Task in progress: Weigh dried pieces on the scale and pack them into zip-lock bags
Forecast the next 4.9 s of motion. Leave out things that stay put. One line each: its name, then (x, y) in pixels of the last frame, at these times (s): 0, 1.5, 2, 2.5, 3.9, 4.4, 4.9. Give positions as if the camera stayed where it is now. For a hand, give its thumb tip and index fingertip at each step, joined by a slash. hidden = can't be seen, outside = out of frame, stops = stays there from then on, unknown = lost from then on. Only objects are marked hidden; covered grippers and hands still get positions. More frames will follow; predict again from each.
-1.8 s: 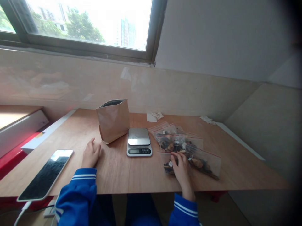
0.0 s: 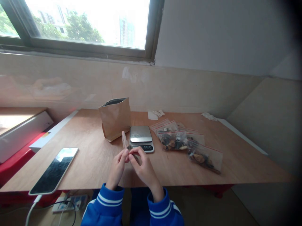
clear zip-lock bag: (129, 151) (138, 151) (129, 149) (131, 143) (125, 142) stops
bunch of brown dried pieces: hidden hidden hidden (128, 141) (127, 132) (122, 94) (117, 103)
left hand: (129, 150)/(132, 155) (121, 150)/(123, 163) (125, 147)/(133, 145) (123, 137)/(129, 136) (121, 140)/(125, 138) stops
right hand: (131, 156)/(129, 155) (154, 147)/(152, 154) (141, 150)/(139, 154) (130, 144)/(123, 139) (125, 134)/(122, 128) (120, 96)/(121, 86) (114, 104)/(113, 97)

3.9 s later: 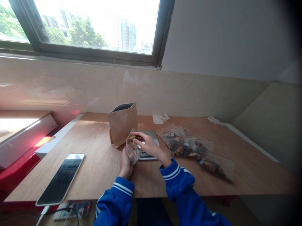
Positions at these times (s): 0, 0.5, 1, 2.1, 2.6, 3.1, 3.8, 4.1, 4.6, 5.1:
clear zip-lock bag: (133, 148) (133, 147) (135, 148) (135, 152) (137, 152) (138, 152) (135, 151) (134, 151) (135, 149) (134, 148)
bunch of brown dried pieces: (136, 137) (134, 99) (126, 108) hidden hidden hidden hidden hidden hidden hidden
bunch of brown dried pieces: hidden hidden hidden hidden hidden (139, 158) (139, 148) (137, 139) (146, 122) (133, 112)
right hand: (134, 140)/(131, 134) (132, 101)/(132, 91) (124, 109)/(122, 102) (139, 152)/(139, 159) (138, 165)/(135, 160) (140, 168)/(135, 163) (138, 155)/(133, 151) (140, 142)/(139, 140) (143, 125)/(143, 121) (130, 113)/(128, 111)

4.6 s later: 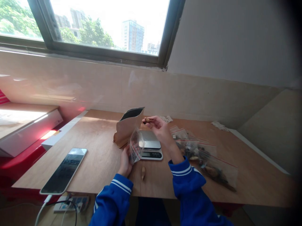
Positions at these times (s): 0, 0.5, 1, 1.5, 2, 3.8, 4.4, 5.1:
bunch of brown dried pieces: (149, 121) (136, 110) (133, 113) (129, 115) hidden hidden hidden hidden
right hand: (146, 124)/(146, 120) (134, 112)/(131, 109) (132, 115)/(129, 113) (132, 114)/(129, 117) (146, 120)/(140, 120) (135, 138)/(128, 142) (137, 163)/(134, 159) (136, 156)/(134, 157)

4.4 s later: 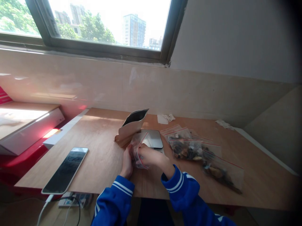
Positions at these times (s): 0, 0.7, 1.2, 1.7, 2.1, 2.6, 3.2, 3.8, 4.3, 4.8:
brown paper pouch: (131, 127) (131, 127) (131, 127) (131, 127) (131, 127) (131, 127) (131, 127) (131, 127) (130, 122) (127, 120)
clear zip-lock bag: (139, 151) (138, 152) (135, 148) (134, 149) (135, 149) (139, 153) (132, 151) (128, 156) (130, 158) (130, 158)
dark dried piece: hidden (142, 152) (151, 117) (139, 113) (139, 114) hidden hidden hidden hidden hidden
right hand: (138, 163)/(135, 159) (137, 156)/(134, 157) (149, 119)/(149, 118) (135, 113)/(135, 115) (136, 114)/(137, 110) (145, 136)/(145, 136) (168, 157)/(164, 153) (178, 157)/(178, 154) stops

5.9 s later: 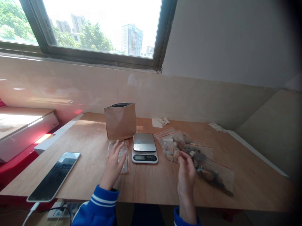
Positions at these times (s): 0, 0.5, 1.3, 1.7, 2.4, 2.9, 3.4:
clear zip-lock bag: (175, 150) (154, 170) (140, 161) (140, 163) (148, 165) (147, 167) (130, 146)
left hand: (124, 152)/(124, 143) (145, 167)/(145, 171) (137, 157)/(141, 164) (144, 159)/(140, 166) (131, 156)/(128, 166) (135, 157)/(143, 156) (122, 139)/(127, 140)
right hand: (180, 157)/(178, 153) (169, 157)/(164, 156) (138, 162)/(142, 170) (143, 161)/(140, 170) (166, 157)/(168, 168) (164, 158)/(160, 168) (143, 153)/(139, 149)

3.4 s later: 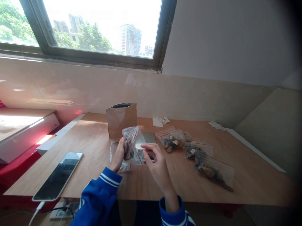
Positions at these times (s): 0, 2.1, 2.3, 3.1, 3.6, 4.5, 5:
clear zip-lock bag: (133, 145) (126, 143) stops
bunch of dark dried pieces: hidden (130, 137) (133, 133) (125, 100) (126, 104) hidden hidden
right hand: (146, 151)/(142, 147) (126, 136)/(127, 133) (127, 133)/(129, 129) (122, 100)/(121, 99) (122, 105)/(122, 103) (126, 120)/(122, 123) (118, 149)/(120, 140)

